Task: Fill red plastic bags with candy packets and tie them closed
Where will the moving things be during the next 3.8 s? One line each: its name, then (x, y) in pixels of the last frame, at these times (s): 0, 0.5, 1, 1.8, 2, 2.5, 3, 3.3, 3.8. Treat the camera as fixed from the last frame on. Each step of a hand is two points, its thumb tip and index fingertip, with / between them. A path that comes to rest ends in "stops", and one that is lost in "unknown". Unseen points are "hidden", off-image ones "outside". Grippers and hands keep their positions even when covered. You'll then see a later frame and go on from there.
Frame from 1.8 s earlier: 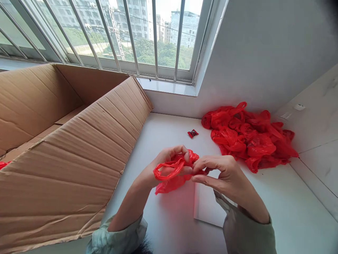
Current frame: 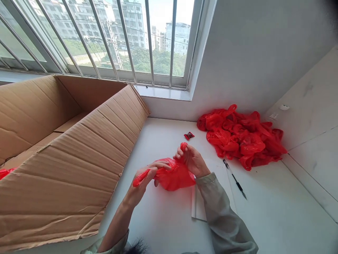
red plastic bag: (173, 175) (169, 177) (163, 187) (157, 184) (161, 187) (161, 181) (166, 184) (169, 186) (162, 188)
left hand: (156, 167)/(158, 186) (153, 176)/(153, 197) (156, 171)/(150, 186) (165, 179)/(162, 187) (163, 173)/(160, 182) (164, 176)/(157, 182) (165, 188)/(165, 192) (163, 178)/(167, 186) (158, 175)/(161, 179)
right hand: (185, 145)/(186, 152) (176, 152)/(179, 156) (171, 155)/(175, 159) (161, 186)/(150, 180) (168, 172)/(157, 168) (172, 174)/(178, 182) (170, 169)/(161, 173) (167, 169)/(160, 172) (170, 174)/(170, 175)

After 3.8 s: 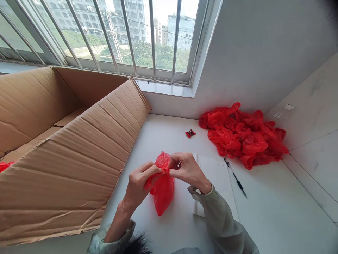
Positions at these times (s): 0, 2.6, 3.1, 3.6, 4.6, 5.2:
red plastic bag: hidden hidden (220, 141) (218, 130) (166, 168) (172, 169)

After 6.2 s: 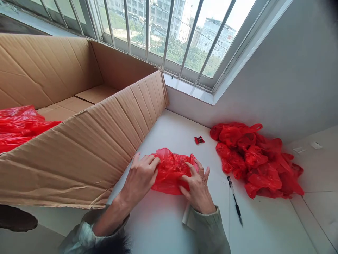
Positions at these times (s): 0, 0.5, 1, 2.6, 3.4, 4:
red plastic bag: (172, 172) (166, 165) (171, 176) (170, 171) (167, 176) (169, 179)
left hand: (156, 166)/(159, 169) (179, 196)/(187, 205) (146, 183)/(157, 175) (156, 174)/(167, 169) (159, 182)/(166, 178) (167, 173)/(167, 178)
right hand: (181, 186)/(178, 179) (180, 189)/(183, 162) (201, 183)/(202, 169) (185, 178)/(187, 172) (176, 179)/(176, 172) (182, 179)/(182, 184)

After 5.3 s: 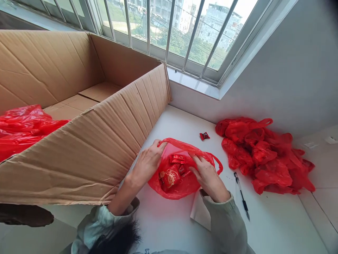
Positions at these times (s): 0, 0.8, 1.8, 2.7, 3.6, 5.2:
red plastic bag: (176, 171) (180, 167) (183, 170) (181, 171) (185, 165) (167, 195)
dark red and black candy packet: (204, 136) (204, 136) (204, 136) (206, 164) (192, 160) hidden
red and gold candy packet: (178, 159) (175, 152) (173, 153) (173, 154) (175, 154) hidden
left hand: (160, 153)/(169, 148) (165, 150)/(171, 147) (172, 155)/(178, 150) (170, 154)/(176, 149) (162, 155)/(169, 150) unknown
right hand: (192, 167)/(186, 154) (178, 153)/(174, 154) (211, 134)/(207, 130) (203, 169)/(201, 166) (235, 160)/(230, 149) (184, 214)/(197, 166)

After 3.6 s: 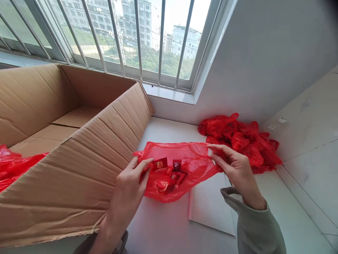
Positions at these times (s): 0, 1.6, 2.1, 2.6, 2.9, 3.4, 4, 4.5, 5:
red plastic bag: (172, 171) (160, 205) (165, 199) (171, 202) (166, 200) (167, 201) (169, 205) (178, 198) (176, 213)
right hand: (211, 156)/(207, 147) (179, 220)/(182, 170) (186, 171)/(183, 176) (167, 178)/(166, 181) (185, 176)/(186, 174) (167, 196)/(163, 180) (176, 174)/(178, 182) (188, 188)/(187, 193) (181, 217)/(169, 191)

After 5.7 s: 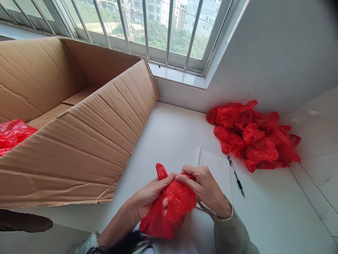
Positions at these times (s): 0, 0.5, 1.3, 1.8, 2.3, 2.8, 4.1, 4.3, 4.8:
red plastic bag: (169, 207) (169, 202) (172, 199) (172, 197) (168, 195) (169, 194) (165, 193) (165, 192) (168, 186)
left hand: (177, 176)/(180, 187) (172, 175)/(172, 175) (167, 181)/(171, 184) (171, 179)/(174, 180) (167, 175)/(166, 174) (169, 174)/(169, 174) (164, 177)/(177, 166) (157, 174)/(169, 165) (149, 177)/(143, 187)
right hand: (178, 176)/(188, 189) (180, 176)/(186, 187) (175, 186)/(177, 187) (179, 176)/(177, 183) (167, 191)/(174, 201) (173, 181)/(171, 181) (178, 176)/(181, 180) (185, 180)/(184, 183) (195, 179)/(192, 180)

